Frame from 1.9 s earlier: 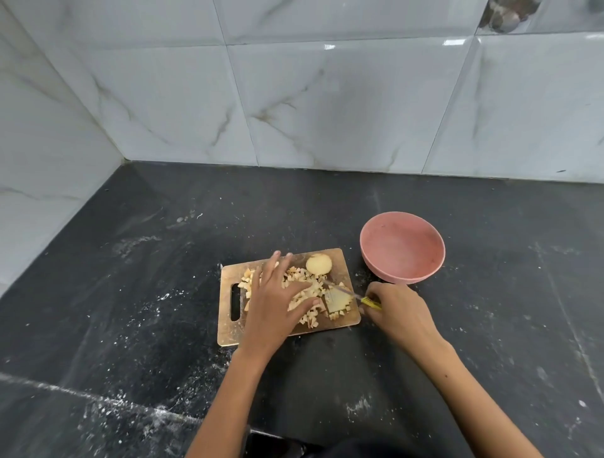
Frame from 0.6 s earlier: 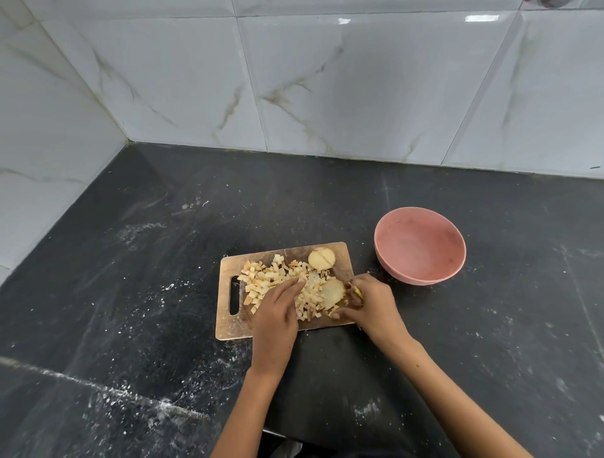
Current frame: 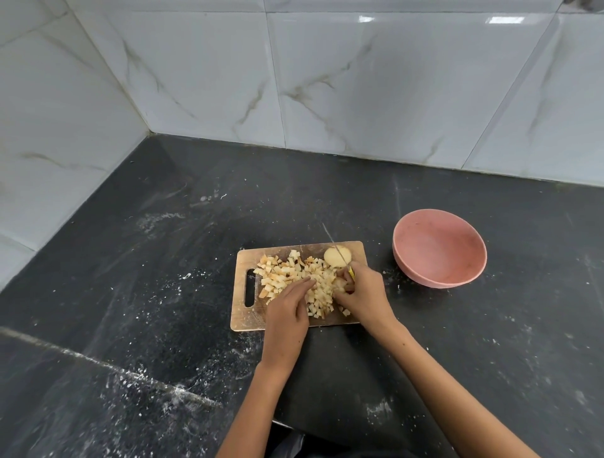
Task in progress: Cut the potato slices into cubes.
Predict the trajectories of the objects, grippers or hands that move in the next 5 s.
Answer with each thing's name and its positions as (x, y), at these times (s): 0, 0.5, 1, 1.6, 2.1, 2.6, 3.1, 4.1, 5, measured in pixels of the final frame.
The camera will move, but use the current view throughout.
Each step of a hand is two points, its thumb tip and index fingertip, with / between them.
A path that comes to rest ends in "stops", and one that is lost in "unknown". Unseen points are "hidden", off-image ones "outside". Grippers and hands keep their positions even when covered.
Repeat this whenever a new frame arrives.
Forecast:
yellow-handled knife: (343, 259) (365, 269) (373, 252) (362, 240) (382, 254) (353, 243) (386, 252) (392, 298) (385, 323)
round potato slice: (338, 255) (338, 255) (338, 255) (338, 255) (341, 258) (306, 262) (363, 284) (360, 294) (360, 293)
left hand: (302, 297)/(314, 278) (299, 283)/(307, 269) (299, 286)/(307, 275) (311, 270)/(313, 261) (348, 253)/(344, 244) (307, 259)/(301, 255) (307, 265)/(306, 246) (365, 300)/(360, 292) (362, 306)/(357, 298)
right hand: (336, 289)/(342, 283) (352, 315)/(360, 296) (362, 273)/(368, 276) (333, 270)/(340, 268) (364, 273)/(373, 281) (336, 263)/(334, 264) (367, 278)/(385, 279) (391, 305)/(392, 316) (386, 338)/(388, 343)

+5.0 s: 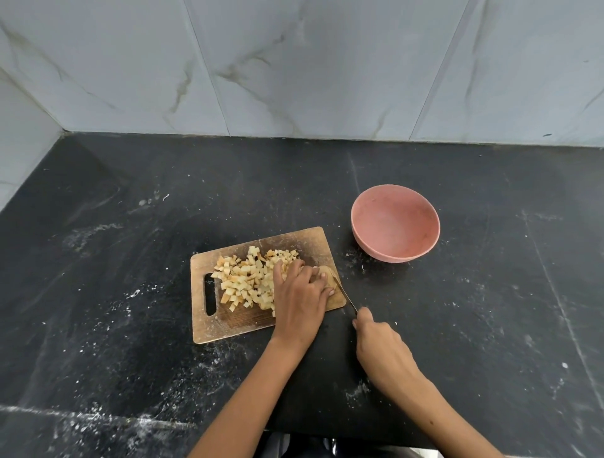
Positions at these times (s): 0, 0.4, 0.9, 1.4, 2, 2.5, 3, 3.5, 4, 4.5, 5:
yellow-handled knife: (354, 307) (344, 295) (348, 290) (338, 285) (338, 285) (350, 305) (357, 317) (336, 290) (332, 280) (343, 303) (353, 305)
right hand: (356, 321)/(359, 326) (353, 313)/(352, 313) (348, 301)/(354, 311) (343, 297)/(346, 304) (345, 301)/(343, 304) (354, 320)/(357, 327) (361, 334)/(366, 345) (344, 308)/(342, 309) (339, 301)/(338, 298) (348, 317)/(351, 325) (352, 313)/(358, 332)

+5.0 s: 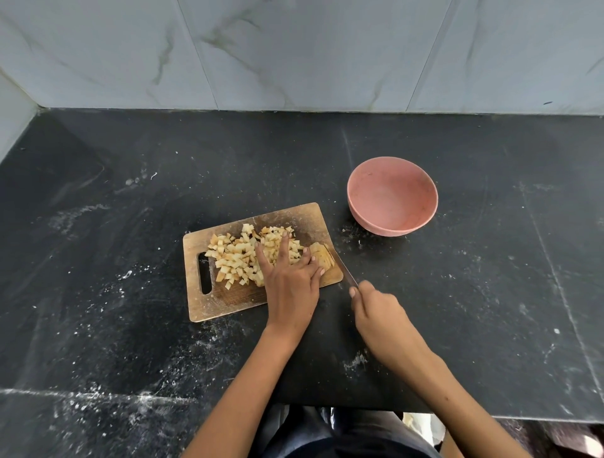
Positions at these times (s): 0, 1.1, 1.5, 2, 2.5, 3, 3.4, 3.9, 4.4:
yellow-handled knife: (350, 279) (331, 268) (353, 298) (331, 269) (324, 266) (331, 279) (345, 283) (333, 276) (323, 271)
right hand: (349, 286)/(355, 304) (344, 289)/(339, 281) (355, 309)/(364, 321) (331, 276)/(340, 285) (338, 285)/(335, 275) (344, 299)/(341, 296) (345, 292)/(350, 313) (333, 284)/(339, 296) (334, 286)/(335, 279)

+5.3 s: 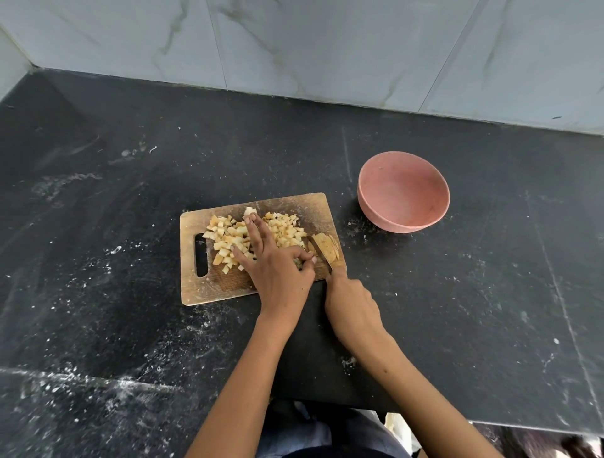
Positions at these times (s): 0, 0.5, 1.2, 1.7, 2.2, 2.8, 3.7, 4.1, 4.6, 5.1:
yellow-handled knife: (326, 263) (362, 278) (371, 261) (344, 221) (342, 211) (344, 245) (340, 258) (354, 273) (327, 243) (340, 270)
left hand: (310, 256)/(309, 258) (317, 256)/(317, 247) (324, 250)/(334, 241) (327, 245)/(332, 239) (327, 249)/(326, 234) (323, 245)/(324, 236) (324, 246)/(321, 238) (322, 250)/(320, 238) stops
right hand: (335, 280)/(335, 273) (361, 289)/(366, 309) (365, 269)/(374, 294) (348, 252)/(350, 247) (340, 232)/(339, 233) (342, 247)/(343, 259) (349, 279)/(345, 280) (352, 281)/(356, 298) (334, 262)/(333, 257) (344, 285)/(346, 291)

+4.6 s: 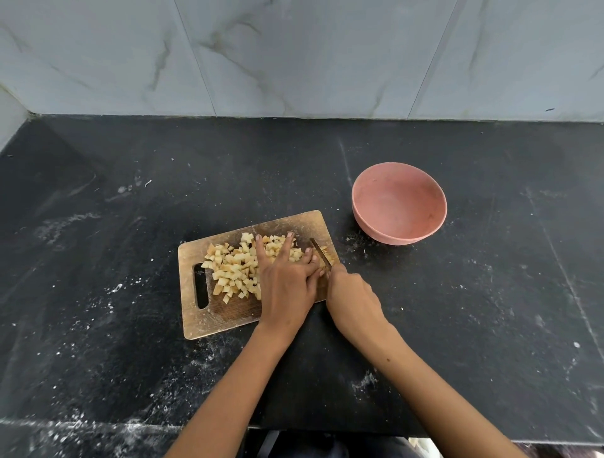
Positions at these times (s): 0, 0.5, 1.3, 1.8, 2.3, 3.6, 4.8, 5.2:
yellow-handled knife: (327, 262) (342, 289) (328, 267) (328, 272) (333, 286) (326, 263) (345, 279) (327, 274)
left hand: (318, 269)/(319, 262) (320, 270)/(319, 261) (314, 267)/(312, 251) (316, 264)/(312, 253) (315, 264)/(311, 251) (310, 247)/(305, 248) (314, 263)/(312, 254) (315, 272)/(311, 264)
right hand: (335, 280)/(334, 275) (347, 304)/(349, 310) (332, 275)/(336, 277) (342, 295)/(337, 282) (347, 309)/(342, 297) (343, 279)/(337, 271) (342, 281)/(346, 299) (329, 280)/(333, 288)

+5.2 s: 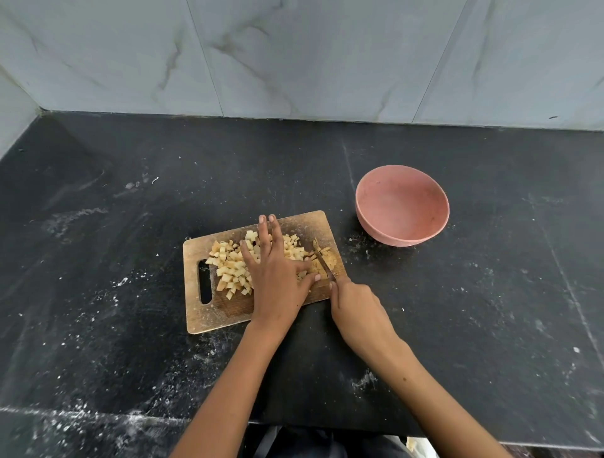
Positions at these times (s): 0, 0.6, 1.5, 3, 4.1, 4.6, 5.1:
yellow-handled knife: (329, 273) (327, 271) (346, 307) (340, 298) (335, 273) (359, 288) (339, 268)
left hand: (318, 271)/(314, 263) (317, 270)/(314, 270) (316, 269)/(314, 271) (313, 272)/(315, 282) (305, 270)/(298, 249) (293, 265)/(297, 248) (290, 270)/(294, 254)
right hand: (332, 279)/(335, 287) (342, 294)/(339, 285) (350, 322)/(356, 333) (346, 313)/(351, 322) (336, 282)/(337, 286) (359, 295)/(366, 309) (347, 283)/(346, 285)

